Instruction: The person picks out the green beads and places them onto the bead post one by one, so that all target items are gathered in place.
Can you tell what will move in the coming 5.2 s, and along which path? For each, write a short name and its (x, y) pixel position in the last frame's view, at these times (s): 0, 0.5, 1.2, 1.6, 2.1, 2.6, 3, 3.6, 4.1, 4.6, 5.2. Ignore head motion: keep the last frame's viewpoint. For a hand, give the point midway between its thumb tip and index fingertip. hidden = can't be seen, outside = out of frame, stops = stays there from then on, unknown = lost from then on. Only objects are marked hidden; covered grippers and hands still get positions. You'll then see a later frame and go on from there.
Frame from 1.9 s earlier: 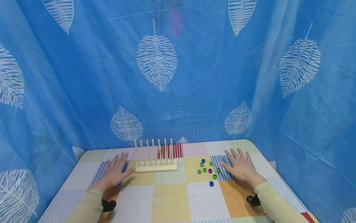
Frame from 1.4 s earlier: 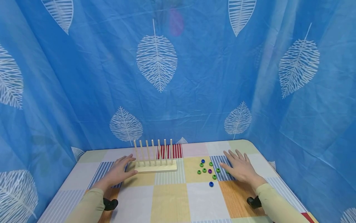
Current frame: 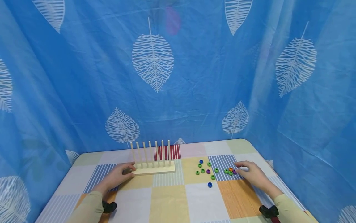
green bead: (226, 172) (226, 172) (226, 172) (226, 172) (226, 172) (227, 171) (229, 169) (220, 163) (200, 156) (181, 148) (165, 140)
right hand: (236, 168) (231, 172) (227, 173) (227, 174) (228, 174) (228, 172) (229, 169) (221, 165) (200, 158) (181, 150) (166, 142)

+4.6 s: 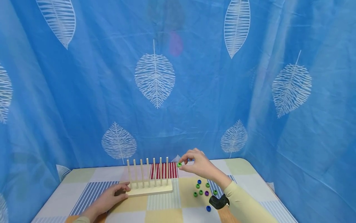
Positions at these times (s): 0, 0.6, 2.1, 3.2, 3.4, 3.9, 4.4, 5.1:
green bead: (180, 165) (164, 155) (131, 156) (128, 157) (128, 157) (129, 166) (132, 186) (132, 186)
right hand: (180, 167) (164, 157) (131, 158) (129, 157) (128, 158) (128, 158) (138, 154) (173, 155)

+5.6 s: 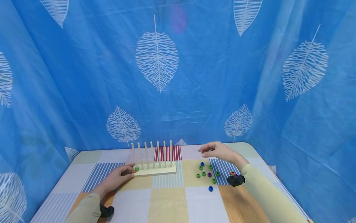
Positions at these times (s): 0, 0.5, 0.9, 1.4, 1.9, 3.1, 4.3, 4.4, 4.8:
right hand: (202, 154) (214, 163) (214, 165) (213, 167) stops

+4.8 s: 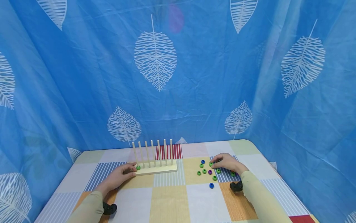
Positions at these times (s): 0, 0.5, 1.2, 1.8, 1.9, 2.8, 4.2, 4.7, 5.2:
green bead: (211, 164) (209, 156) (199, 145) (182, 137) (179, 136) (157, 135) (134, 140) (133, 140) (136, 157)
right hand: (212, 166) (211, 157) (200, 146) (183, 138) (180, 138) (157, 136) (134, 140) stops

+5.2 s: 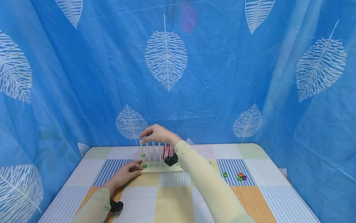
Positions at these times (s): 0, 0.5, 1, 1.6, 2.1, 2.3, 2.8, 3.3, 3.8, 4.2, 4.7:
green bead: (143, 155) (144, 164) stops
right hand: (141, 140) (149, 137) (170, 137) (200, 148) (216, 162) (220, 165) (229, 168) (229, 173) stops

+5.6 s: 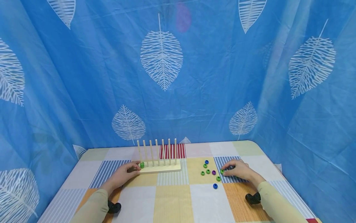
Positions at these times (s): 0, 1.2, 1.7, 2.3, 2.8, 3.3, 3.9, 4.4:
green bead: (222, 172) (223, 164) (218, 155) (206, 149) (194, 142) (184, 139) (170, 135) (159, 133)
right hand: (224, 172) (225, 164) (219, 156) (208, 150) (196, 143) (185, 140) (171, 135) (160, 135)

